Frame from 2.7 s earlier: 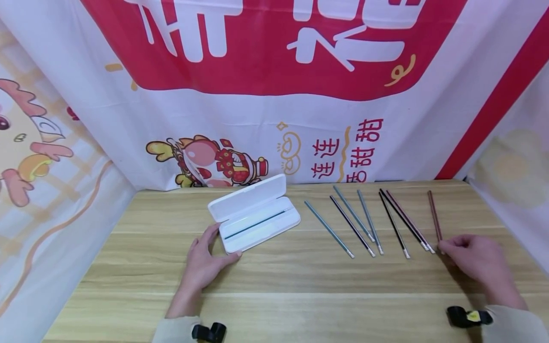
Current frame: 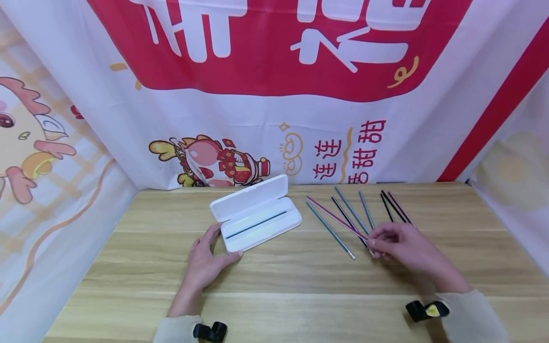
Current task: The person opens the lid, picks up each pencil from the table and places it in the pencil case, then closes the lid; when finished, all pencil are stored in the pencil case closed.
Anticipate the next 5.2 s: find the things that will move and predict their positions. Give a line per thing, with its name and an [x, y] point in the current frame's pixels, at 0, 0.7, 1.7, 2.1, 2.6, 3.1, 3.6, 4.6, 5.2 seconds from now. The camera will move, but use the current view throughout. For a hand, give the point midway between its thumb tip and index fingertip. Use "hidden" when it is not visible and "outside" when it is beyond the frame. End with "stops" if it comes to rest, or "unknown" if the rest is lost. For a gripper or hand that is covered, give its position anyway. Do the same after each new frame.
red pencil: [341, 220] [287, 207] [258, 221] stops
right hand: [362, 241] [314, 205] [282, 206] [280, 208] [280, 208] [280, 207] [281, 206] [355, 228] [419, 241]

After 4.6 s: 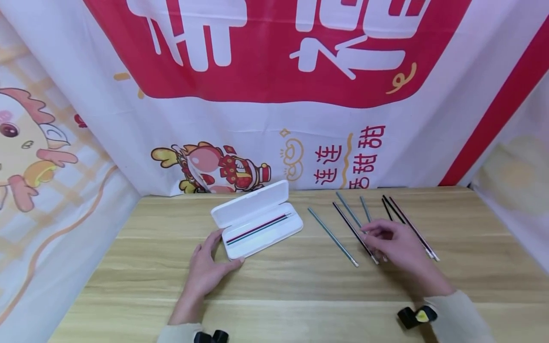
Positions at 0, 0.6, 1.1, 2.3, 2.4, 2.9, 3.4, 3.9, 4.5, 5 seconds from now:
pink-red pencil: [413, 227] [413, 227] [413, 227] [413, 224] [413, 224] [415, 220] [414, 213] [382, 204] [328, 212] [293, 214]
right hand: [357, 233] [421, 246] [428, 245] [425, 248] [425, 247] [430, 246] [426, 242] [401, 226] [358, 218] [322, 210]

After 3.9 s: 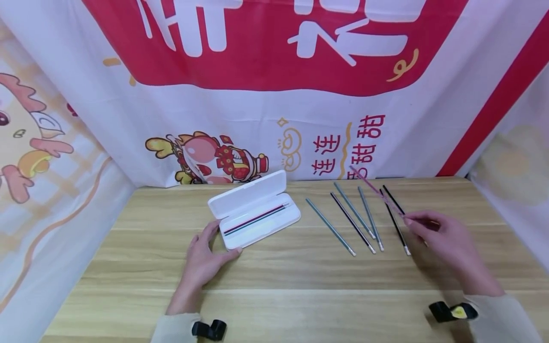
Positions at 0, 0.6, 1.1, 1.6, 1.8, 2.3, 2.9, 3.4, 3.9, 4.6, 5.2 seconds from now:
pink-red pencil: [380, 195] [327, 204] [290, 206] [271, 208] [264, 210] [256, 214] stops
right hand: [399, 217] [357, 209] [321, 201] [296, 197] [288, 198] [281, 199] [276, 203] [275, 203] [276, 201] [323, 206] [394, 220]

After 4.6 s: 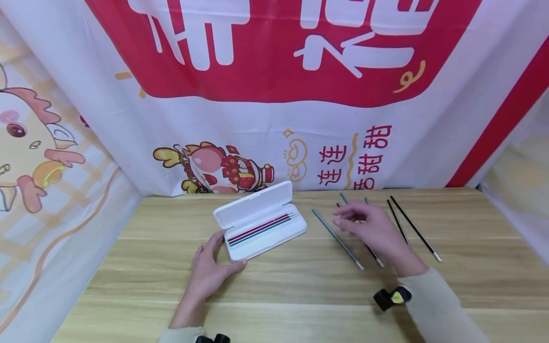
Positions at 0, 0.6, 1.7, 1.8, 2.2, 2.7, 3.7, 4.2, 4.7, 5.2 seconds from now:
black pencil: [415, 229] [415, 229] [417, 228] [416, 228] [416, 225] [421, 224] [419, 220] [423, 205] [399, 202] [346, 198]
right hand: [329, 217] [402, 231] [430, 249] [431, 249] [432, 248] [432, 248] [433, 244] [432, 235] [413, 231] [371, 216]

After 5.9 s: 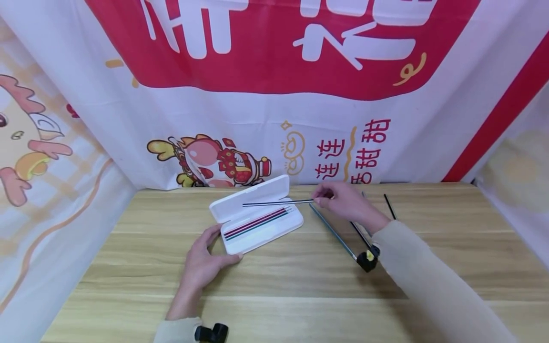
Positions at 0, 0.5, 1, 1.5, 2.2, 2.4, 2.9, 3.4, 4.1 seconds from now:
black pencil: [280, 203] [266, 213] [260, 216] [255, 218] stops
right hand: [310, 199] [293, 202] [286, 202] [282, 201] [281, 201] [281, 200] [289, 198] [336, 203] [390, 232]

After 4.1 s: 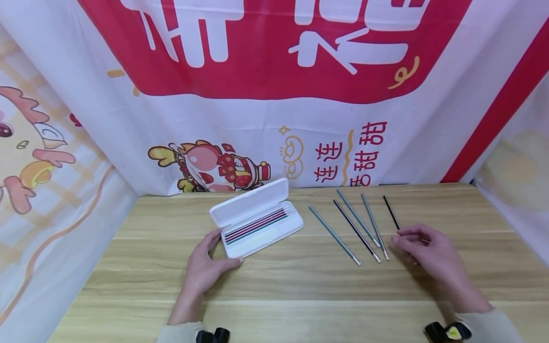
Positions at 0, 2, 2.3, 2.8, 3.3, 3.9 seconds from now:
black pencil: [397, 226] [401, 226] [401, 227] [405, 226] [407, 219] [381, 214]
right hand: [389, 233] [404, 250] [405, 252] [405, 250] [407, 241] [384, 235]

